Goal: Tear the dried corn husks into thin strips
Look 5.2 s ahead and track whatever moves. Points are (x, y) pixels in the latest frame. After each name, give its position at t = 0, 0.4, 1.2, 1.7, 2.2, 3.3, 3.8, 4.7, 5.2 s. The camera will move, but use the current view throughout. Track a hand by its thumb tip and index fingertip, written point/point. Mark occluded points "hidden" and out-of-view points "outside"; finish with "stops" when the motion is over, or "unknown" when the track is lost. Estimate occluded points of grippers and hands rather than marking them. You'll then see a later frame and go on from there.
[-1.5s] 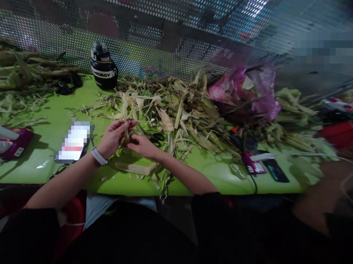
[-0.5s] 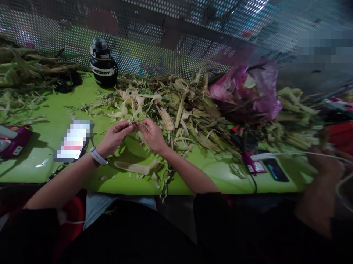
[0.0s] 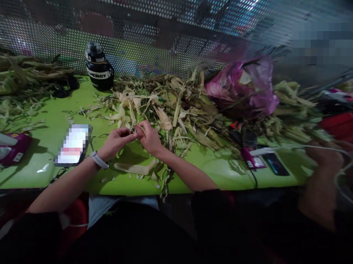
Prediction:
pale knotted corn husk strip: (136, 132) (133, 128) (130, 127) (133, 132) (137, 131) (135, 131) (140, 132) stops
left hand: (138, 136)/(136, 137) (133, 130)/(132, 131) (129, 126)/(126, 124) (132, 130)/(130, 128) (136, 131)/(133, 130) (133, 130)/(131, 129) (137, 139)/(139, 135) (139, 138)/(139, 136) (136, 135)/(134, 129)
right hand: (135, 126)/(138, 128) (133, 126)/(138, 120) (133, 143)/(131, 121) (137, 143)/(134, 131) (142, 139)/(142, 139) (135, 139)/(136, 141) (142, 131)/(142, 133) (142, 129)/(143, 135) (141, 132)/(141, 135)

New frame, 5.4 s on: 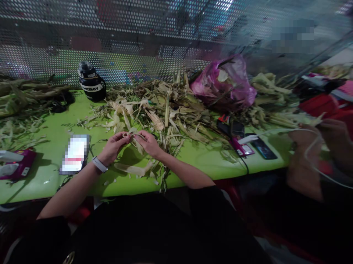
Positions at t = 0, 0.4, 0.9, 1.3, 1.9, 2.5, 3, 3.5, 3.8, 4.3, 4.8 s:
left hand: (130, 138)/(129, 136) (131, 138)/(131, 137) (130, 140)/(131, 138) (130, 139)/(130, 139) (130, 137)/(129, 139) (126, 133)/(124, 135) (122, 130)/(119, 132) (129, 135)/(128, 135) (134, 145)/(135, 144) (129, 136)/(127, 138) (131, 139)/(129, 142)
right hand: (135, 136)/(136, 139) (135, 137)/(136, 139) (135, 134)/(137, 137) (135, 134)/(137, 137) (135, 133)/(138, 137) (131, 142)/(142, 124) (132, 141)/(135, 130) (133, 142)/(133, 144) (137, 136)/(137, 137) (138, 134)/(140, 123) (145, 141)/(139, 126)

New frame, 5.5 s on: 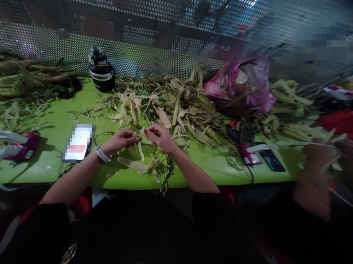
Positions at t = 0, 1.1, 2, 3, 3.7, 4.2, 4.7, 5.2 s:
pale knotted corn husk strip: (141, 136) (139, 142) (140, 140) (138, 141) (140, 143) (142, 147) (138, 135) (138, 134)
left hand: (141, 140)/(137, 142) (142, 142)/(137, 143) (141, 141)/(137, 137) (144, 148)/(140, 140) (144, 150)/(144, 137) (147, 163)/(145, 164) (140, 137)/(141, 142) (139, 134)/(136, 143)
right hand: (146, 131)/(147, 135) (140, 141)/(137, 140) (141, 140)/(140, 134) (138, 140)/(138, 138) (138, 141)/(138, 140) (141, 138)/(139, 134) (141, 133)/(145, 139) (145, 128)/(149, 135)

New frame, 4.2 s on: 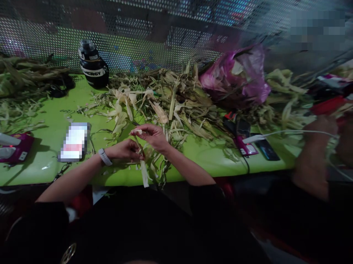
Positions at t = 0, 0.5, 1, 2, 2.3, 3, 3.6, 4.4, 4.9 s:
pale knotted corn husk strip: (138, 143) (133, 131) (134, 130) (133, 127) (132, 127) (133, 127) (132, 125) (134, 126) (133, 128)
left hand: (144, 159)/(142, 160) (136, 133)/(137, 138) (134, 130)/(132, 139) (134, 129)/(132, 131) (127, 121)/(131, 128) (129, 123)/(131, 125) (132, 126)/(130, 125) (131, 129)/(134, 126) (131, 127)/(132, 131)
right hand: (136, 134)/(134, 131) (136, 129)/(141, 135) (140, 124)/(144, 131) (136, 131)/(138, 136) (136, 132)/(138, 135) (136, 129)/(138, 133) (136, 132)/(140, 130) (138, 129)/(140, 132) (134, 134)/(139, 138)

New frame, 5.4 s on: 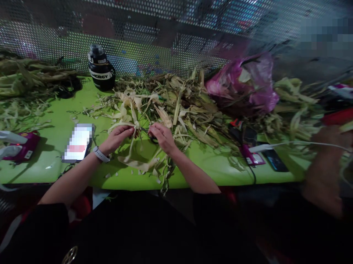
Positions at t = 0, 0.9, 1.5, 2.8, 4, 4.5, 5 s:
pale knotted corn husk strip: (136, 129) (139, 137) (137, 133) (138, 133) (141, 137) (139, 134) (137, 134)
left hand: (135, 131)/(137, 132) (146, 143)/(145, 150) (138, 133)/(139, 133) (139, 131)/(136, 135) (145, 143)/(142, 147) (140, 134)/(139, 134) (139, 133)/(137, 134)
right hand: (148, 129)/(147, 136) (143, 131)/(144, 132) (141, 133)/(142, 141) (140, 138)/(143, 139) (140, 133)/(140, 134) (143, 130)/(145, 138) (142, 133)/(145, 138)

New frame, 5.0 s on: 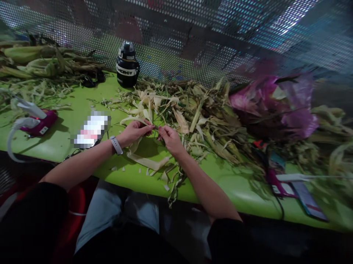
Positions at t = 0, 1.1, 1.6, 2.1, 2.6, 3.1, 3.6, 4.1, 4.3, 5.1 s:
left hand: (157, 127)/(153, 128) (155, 126)/(152, 131) (156, 132)/(155, 134) (153, 124)/(151, 118) (152, 123)/(151, 118) (154, 125)/(152, 129) (153, 124)/(153, 128) (152, 132)/(148, 139) (154, 131)/(154, 140) (156, 126)/(154, 132)
right hand: (159, 128)/(160, 136) (156, 131)/(157, 135) (158, 129)/(159, 133) (154, 133)/(154, 131) (162, 127)/(160, 130) (158, 129)/(157, 135) (159, 131)/(159, 135) (157, 128)/(152, 127) (159, 128)/(158, 126) (157, 128)/(155, 133)

